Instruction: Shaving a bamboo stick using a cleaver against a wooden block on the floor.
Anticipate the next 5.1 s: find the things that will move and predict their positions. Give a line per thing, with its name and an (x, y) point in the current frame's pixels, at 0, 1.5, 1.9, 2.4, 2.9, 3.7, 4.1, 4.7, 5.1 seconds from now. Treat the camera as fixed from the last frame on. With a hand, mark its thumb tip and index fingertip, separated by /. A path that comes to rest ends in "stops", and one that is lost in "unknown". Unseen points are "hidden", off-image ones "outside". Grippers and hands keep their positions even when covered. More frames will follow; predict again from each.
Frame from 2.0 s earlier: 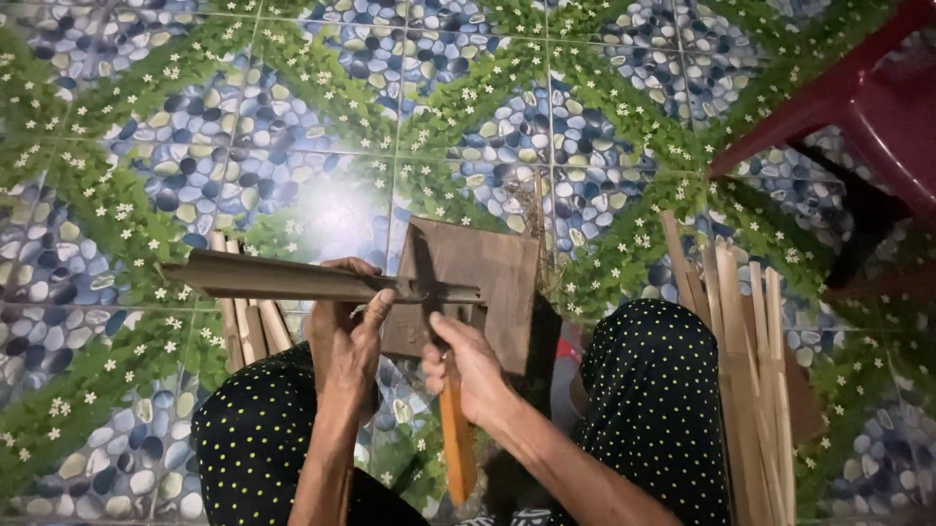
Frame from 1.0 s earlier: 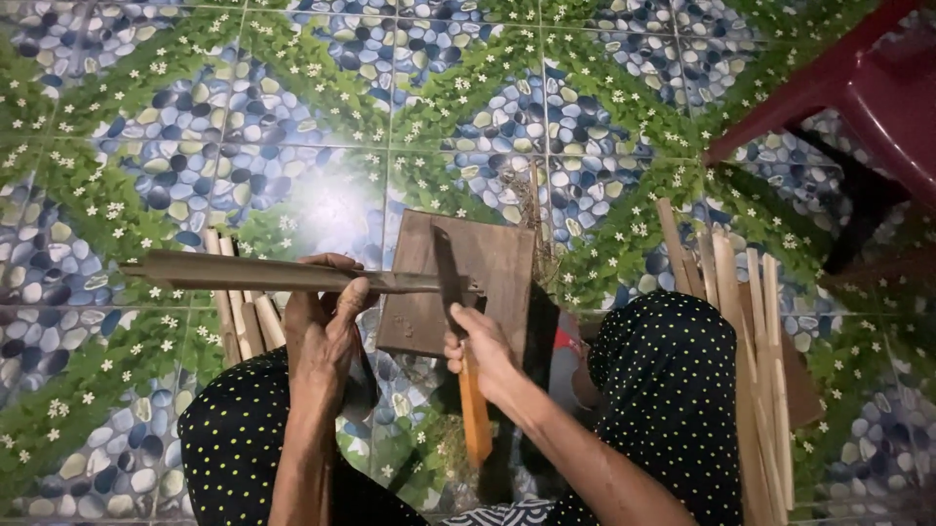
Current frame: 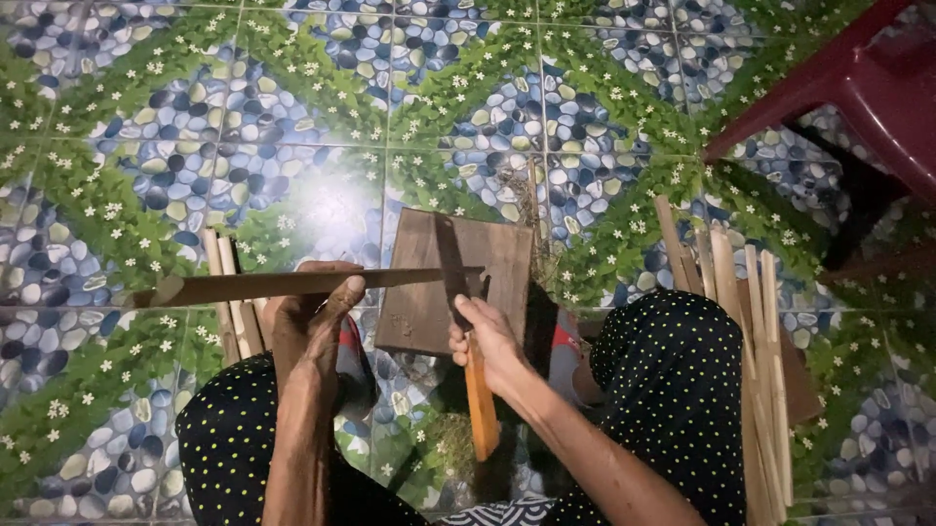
split bamboo stick: (304, 283) (305, 279) (304, 278) (300, 273) (312, 269) (323, 275) (320, 278) (324, 279) (329, 277)
cleaver with orange handle: (467, 336) (468, 345) (472, 349) (473, 343) (474, 339) (479, 322) (482, 320) (478, 329) (482, 338)
left hand: (367, 277)/(354, 266) (354, 260)/(350, 259) (340, 266)/(331, 253) (350, 277)/(332, 251) (361, 281)/(340, 252) (366, 282)/(347, 250) (375, 281)/(359, 255) stops
right hand: (454, 298)/(459, 312) (453, 308)/(455, 322) (458, 314)/(460, 324) (460, 312)/(464, 318) (462, 310)/(461, 316) (474, 294)/(472, 301) (477, 293)/(473, 301) (468, 296)/(468, 303) (472, 303)/(474, 315)

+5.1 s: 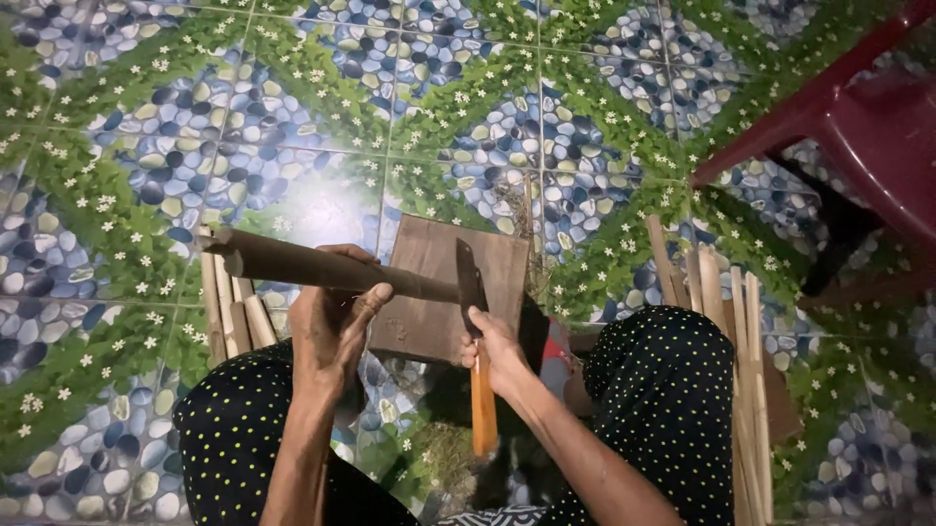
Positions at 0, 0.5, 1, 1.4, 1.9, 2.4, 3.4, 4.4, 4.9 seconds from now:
split bamboo stick: (336, 272) (337, 276) (335, 274) (343, 275) (339, 273) (332, 273) (314, 271) stops
cleaver with orange handle: (477, 345) (471, 348) (465, 352) (458, 351) (480, 350) (467, 350) (478, 356) (470, 359) (447, 359)
left hand: (384, 283)/(369, 258) (383, 287)/(368, 268) (388, 286)/(371, 262) (389, 283)/(373, 261) (386, 282)/(366, 262) (386, 279)/(359, 263) (354, 277)/(327, 263) (353, 277)/(333, 261) (361, 274)/(343, 271)
right hand: (469, 309)/(470, 322) (460, 307)/(461, 322) (454, 310)/(452, 325) (444, 309)/(442, 324) (472, 313)/(470, 329) (462, 311)/(463, 327) (475, 320)/(474, 333) (462, 321)/(461, 338) (443, 321)/(439, 330)

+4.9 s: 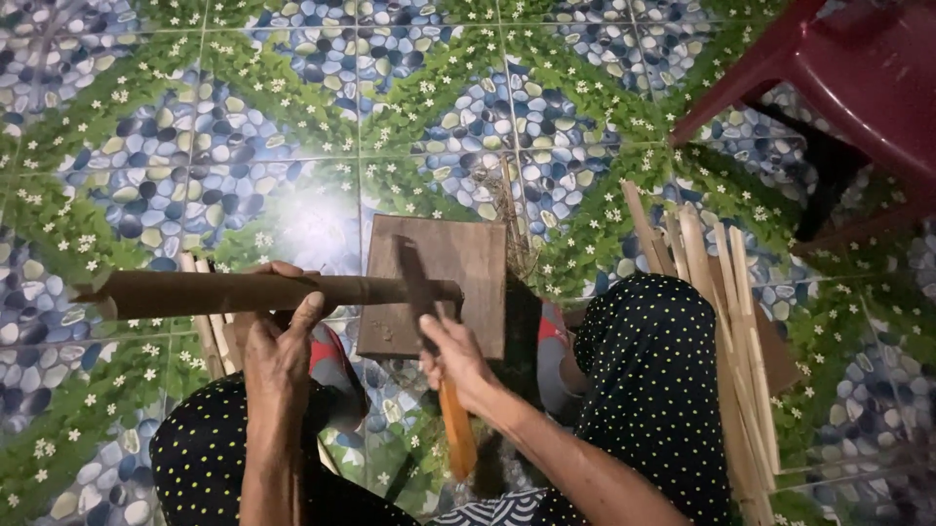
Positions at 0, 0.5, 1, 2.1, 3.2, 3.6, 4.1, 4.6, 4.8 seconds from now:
split bamboo stick: (269, 292) (278, 290) (292, 300) (290, 290) (278, 290) stops
cleaver with orange handle: (434, 355) (416, 362) (462, 346) (435, 345) (460, 352) (438, 357) (435, 355) (424, 358) (409, 362)
left hand: (323, 285)/(306, 284) (335, 285)/(313, 264) (360, 306)/(351, 290) (353, 291)/(339, 272) (333, 284)/(315, 265) (330, 284)/(311, 268) (331, 286)/(311, 269) (331, 281)/(311, 264) (328, 278)/(308, 265)
right hand: (425, 318)/(424, 328) (402, 321)/(403, 340) (456, 304)/(456, 318) (420, 307)/(420, 330) (454, 317)/(454, 330) (426, 318)/(425, 335) (424, 317)/(423, 336) (410, 317)/(409, 337) (390, 327)/(389, 346)

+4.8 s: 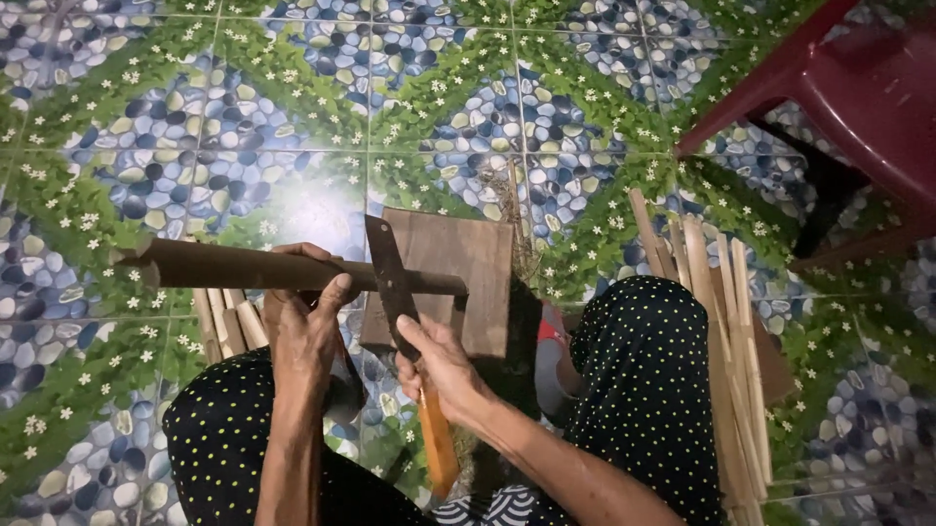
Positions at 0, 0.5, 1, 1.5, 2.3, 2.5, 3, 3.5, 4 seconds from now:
split bamboo stick: (290, 272) (292, 272) (293, 271) (287, 273) (293, 280) (296, 276) (298, 275) (315, 270) (325, 266)
cleaver with orange handle: (414, 354) (432, 352) (436, 348) (438, 349) (472, 340) (468, 339) (436, 347) (429, 352) (433, 302)
left hand: (343, 265)/(323, 250) (339, 271)/(322, 257) (354, 269)/(331, 248) (337, 269)/(323, 248) (367, 265)/(338, 249) (373, 264)/(344, 247) (374, 268)/(355, 247) (360, 272)/(354, 260) (366, 268)/(362, 253)
right hand: (397, 317)/(395, 337) (422, 311)/(418, 330) (427, 309)/(422, 328) (429, 311)/(426, 332) (467, 305)/(463, 318) (461, 302)/(460, 318) (421, 305)/(420, 326) (413, 305)/(410, 328) (425, 270)/(418, 284)

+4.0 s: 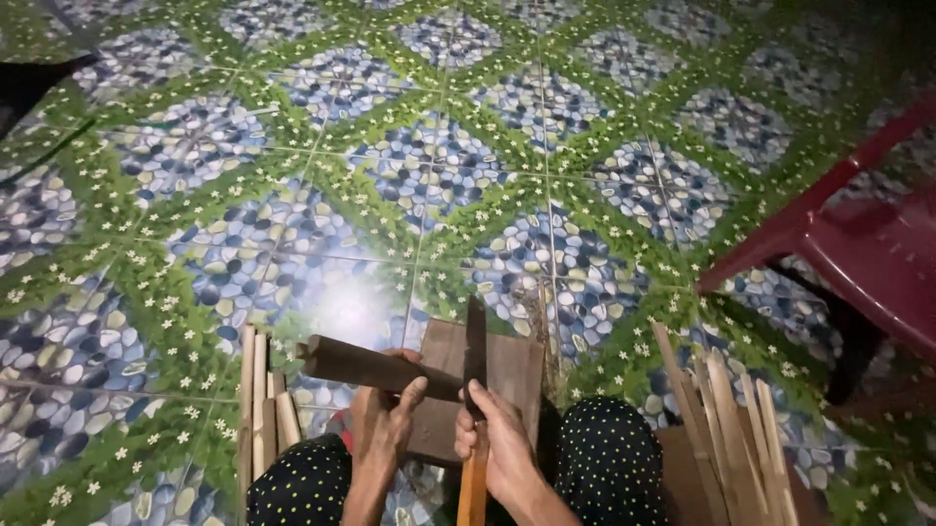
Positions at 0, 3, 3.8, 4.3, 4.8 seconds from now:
split bamboo stick: (386, 371) (402, 376) (402, 377) (395, 373) (431, 358)
cleaver with orange handle: (474, 415) (797, 398) (498, 396) (491, 404) (501, 406)
left hand: (421, 377)/(418, 363) (418, 375)/(417, 359) (420, 380)/(417, 362) (415, 385)/(407, 352) (453, 368)/(439, 350)
right hand: (470, 383)/(462, 396) (774, 415)/(761, 433) (492, 410)/(490, 410) (488, 414)/(483, 419) (499, 407)/(497, 418)

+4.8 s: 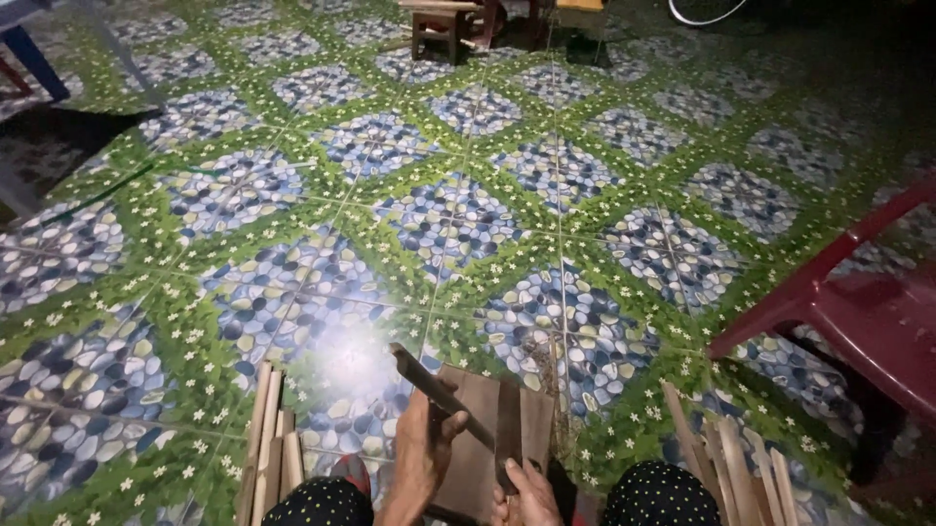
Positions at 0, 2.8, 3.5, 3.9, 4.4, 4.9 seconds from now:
split bamboo stick: (445, 399) (422, 416) (402, 408) (393, 406) (397, 404) (390, 404)
cleaver with orange handle: (509, 456) (521, 470) (517, 516) outside (485, 524) outside
left hand: (465, 410)/(453, 392) (433, 418)/(423, 397) (429, 420)/(421, 404) (424, 411)/(413, 396) (426, 410)/(412, 396) (424, 407)/(404, 395)
right hand: (507, 457)/(505, 468) (518, 476)/(513, 479) (512, 481)/(511, 489) (508, 487)/(505, 497) (475, 472)/(471, 487) (512, 487)/(506, 498)

